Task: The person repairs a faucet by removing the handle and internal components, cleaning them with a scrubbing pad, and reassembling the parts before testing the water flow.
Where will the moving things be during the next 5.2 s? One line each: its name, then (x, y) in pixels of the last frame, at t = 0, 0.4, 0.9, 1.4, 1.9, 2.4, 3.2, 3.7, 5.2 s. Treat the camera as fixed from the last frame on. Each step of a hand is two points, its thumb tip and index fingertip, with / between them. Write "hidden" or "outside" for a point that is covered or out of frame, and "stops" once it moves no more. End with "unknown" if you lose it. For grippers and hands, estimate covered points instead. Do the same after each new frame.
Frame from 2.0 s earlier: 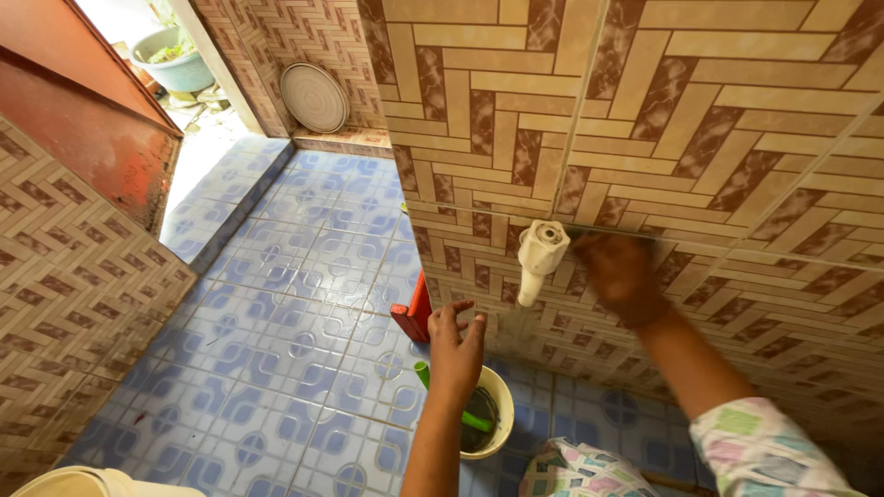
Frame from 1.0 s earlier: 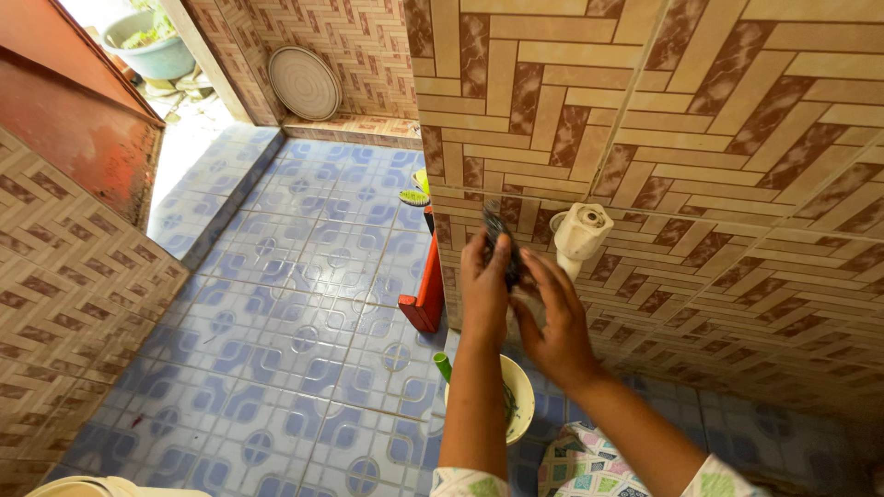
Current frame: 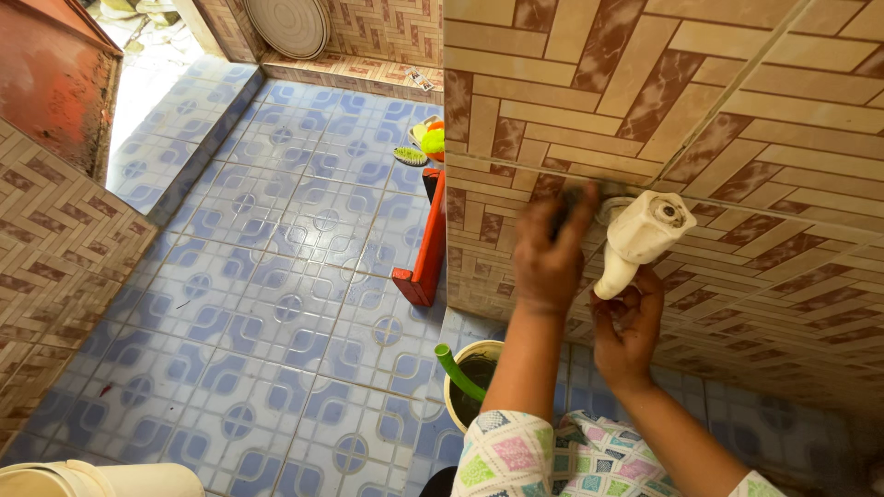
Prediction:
dark steel wool scrubbing pad: (580, 200) (568, 199) (579, 208) (563, 231) (563, 236) (569, 264) (568, 230) (567, 245) (544, 263)
left hand: (561, 216)/(578, 187) (567, 224)/(580, 194) (572, 209)/(582, 186) (560, 231)/(580, 204) (564, 236)/(575, 225) (577, 265)/(558, 268) (525, 268)/(502, 248) (525, 262)/(506, 244) (549, 274)/(531, 237)
right hand: (594, 301)/(628, 267) (615, 284)/(654, 257) (650, 283)/(694, 260) (670, 284)/(720, 259) (688, 282)/(744, 258) (616, 287)/(626, 270) (578, 270)/(581, 253) (593, 259)/(592, 242) (546, 289)/(564, 262)

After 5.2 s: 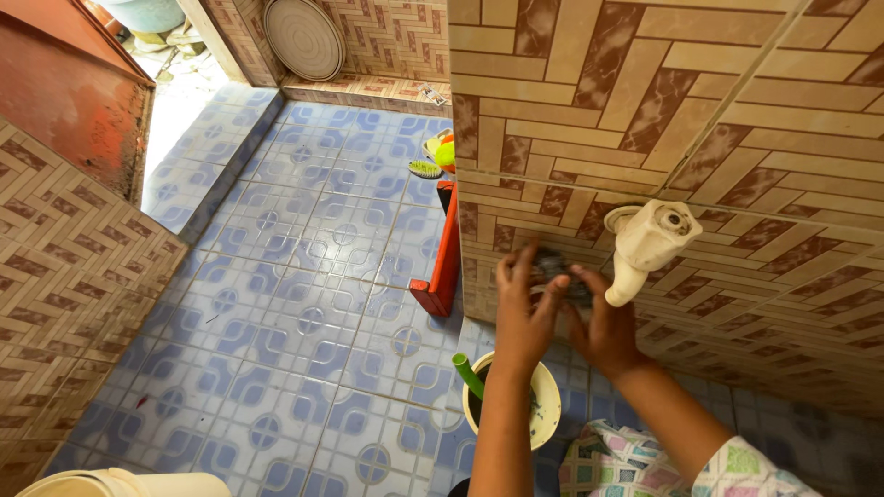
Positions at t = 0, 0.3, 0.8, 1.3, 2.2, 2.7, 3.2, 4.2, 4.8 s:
dark steel wool scrubbing pad: (559, 273) (558, 203) (651, 140) (569, 264) (648, 158) (729, 217) (701, 244) (694, 193) (690, 222)
left hand: (564, 284)/(545, 247) (557, 238)/(557, 199) (620, 181)/(634, 162) (570, 278)/(574, 256) (559, 261)/(568, 247) (552, 278)/(552, 266) (615, 280)/(591, 260) (697, 227)/(674, 197) (674, 271)/(657, 236)
right hand: (562, 299)/(579, 272) (580, 322)/(593, 289) (649, 332)/(674, 303) (634, 321)/(639, 298) (676, 178)/(674, 162) (719, 220)/(705, 224) (716, 268)/(688, 250) (716, 222)/(678, 183) (719, 256)/(674, 234)

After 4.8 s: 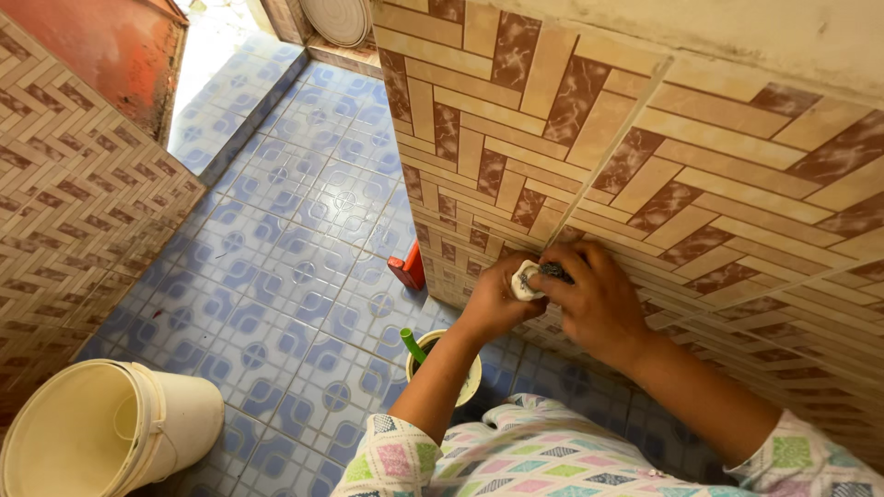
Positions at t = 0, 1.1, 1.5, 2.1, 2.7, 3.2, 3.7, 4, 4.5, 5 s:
dark steel wool scrubbing pad: (550, 273) (578, 269) (589, 319) (526, 346) (494, 334) (469, 324) (461, 321) (457, 318) (484, 335) (485, 351)
small cream bucket: (443, 367) (443, 367) (443, 367) (455, 372) (474, 318) stops
left hand: (545, 303)/(542, 273) (558, 298)/(550, 261) (549, 310)/(541, 256) (429, 365)/(425, 386) (567, 246)/(576, 235) (541, 289)/(526, 274) (540, 309)/(569, 257) (553, 308)/(556, 255) (475, 306)/(484, 306) (484, 334)/(484, 345)
right hand: (566, 302)/(533, 282) (597, 296)/(567, 280) (577, 322)/(579, 304) (526, 359)/(522, 346) (481, 304)/(471, 300) (472, 311)/(465, 306) (471, 307)/(465, 301) (469, 309)/(463, 304) (482, 324)/(470, 309) (474, 333)/(478, 337)

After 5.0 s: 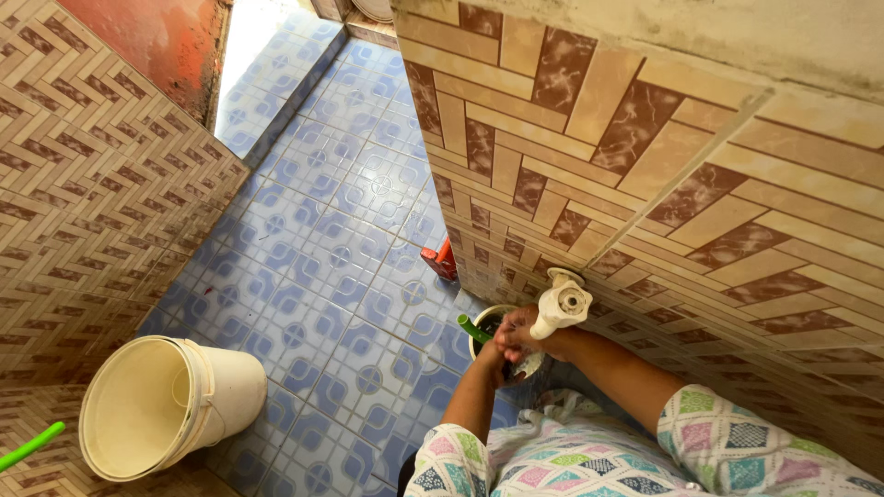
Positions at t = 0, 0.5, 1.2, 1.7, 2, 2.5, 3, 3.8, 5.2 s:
dark steel wool scrubbing pad: (508, 353) (513, 356) (516, 356) (513, 359) (521, 358) (518, 361) (519, 357) (496, 349) (511, 336)
left hand: (509, 332)/(508, 343) (522, 325)/(535, 332) (511, 319)/(528, 331) (500, 321)/(515, 341) (516, 321)/(518, 327) (525, 331)/(529, 323) (516, 322)/(535, 329) (499, 345)/(501, 330) (512, 356)/(502, 327)
right hand: (498, 340)/(502, 342) (518, 353)/(509, 346) (503, 346)/(507, 350) (497, 344)/(507, 346) (504, 324)/(506, 325) (503, 345)/(507, 346) (503, 343)/(508, 343) (489, 354)/(501, 359) (509, 316)/(504, 321)

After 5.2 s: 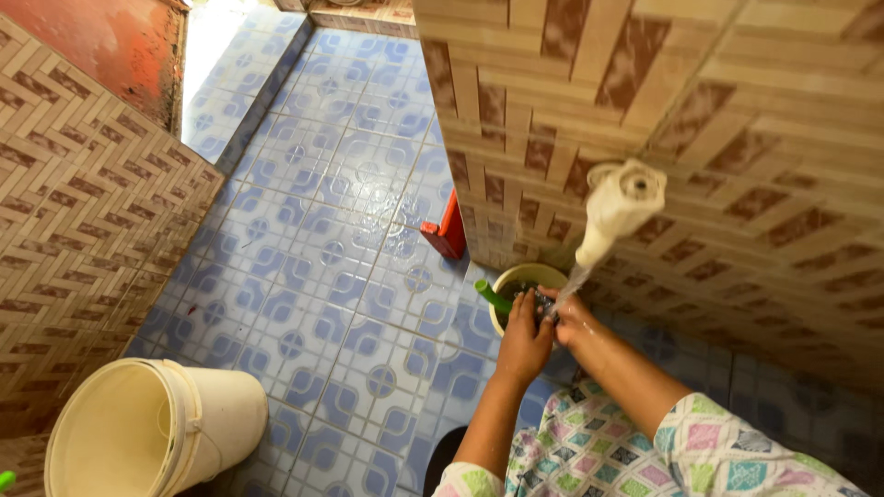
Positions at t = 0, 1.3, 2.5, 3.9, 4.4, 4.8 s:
dark steel wool scrubbing pad: (541, 304) (519, 327) (539, 412) stops
short green hose: (495, 298) (495, 298) (563, 316) (555, 299) (578, 311) (465, 340)
left hand: (549, 322)/(531, 291) (506, 323)/(495, 317) (558, 327)/(553, 296) (576, 308)/(562, 290) (593, 316)/(584, 289) (444, 308)/(427, 310)
right hand: (534, 285)/(529, 291) (538, 318)/(523, 303) (554, 325)/(557, 313) (566, 338)/(570, 308) (570, 322)/(576, 300) (557, 330)/(555, 318)

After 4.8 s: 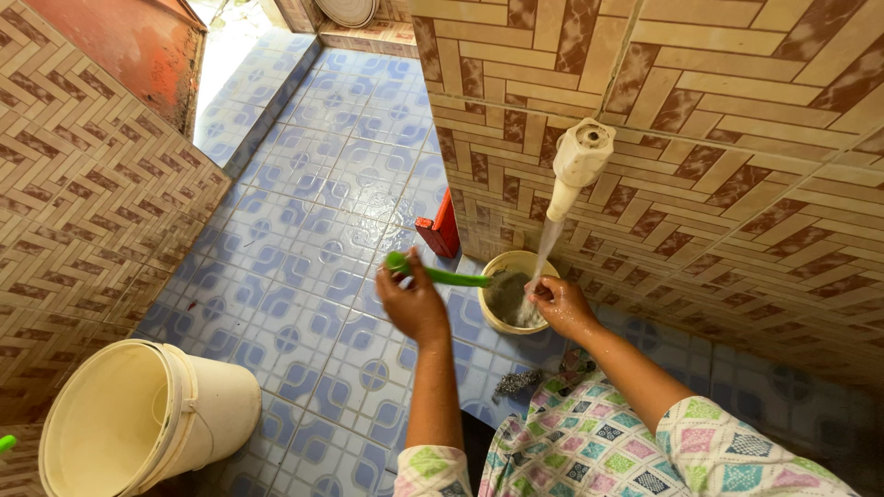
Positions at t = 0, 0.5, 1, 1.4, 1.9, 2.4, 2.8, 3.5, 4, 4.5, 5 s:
dark steel wool scrubbing pad: (517, 382) (517, 382) (517, 382) (517, 382) (517, 382) (517, 382) (517, 382) (523, 381) (507, 350) (506, 301) (506, 301)
short green hose: (439, 275) (398, 327) (477, 339) (509, 362) (502, 369) stops
left hand: (423, 251)/(410, 258) (348, 291)/(345, 300) (447, 309)/(427, 288) (468, 324)/(459, 327) (493, 284)/(483, 301) (495, 314)/(489, 319) (493, 332)/(486, 337) (522, 382)/(514, 364) (519, 359)/(507, 358) (523, 332)/(471, 276) (524, 331)/(472, 274)
right hand: (531, 298)/(529, 289) (522, 292)/(517, 290) (583, 246)/(589, 224) (552, 176)/(543, 147) (555, 154)/(596, 139) (549, 136)/(608, 150) (612, 207)/(606, 221) (536, 343)/(540, 350) (514, 376)/(501, 335) (515, 310)/(513, 300) (508, 315)/(497, 305)

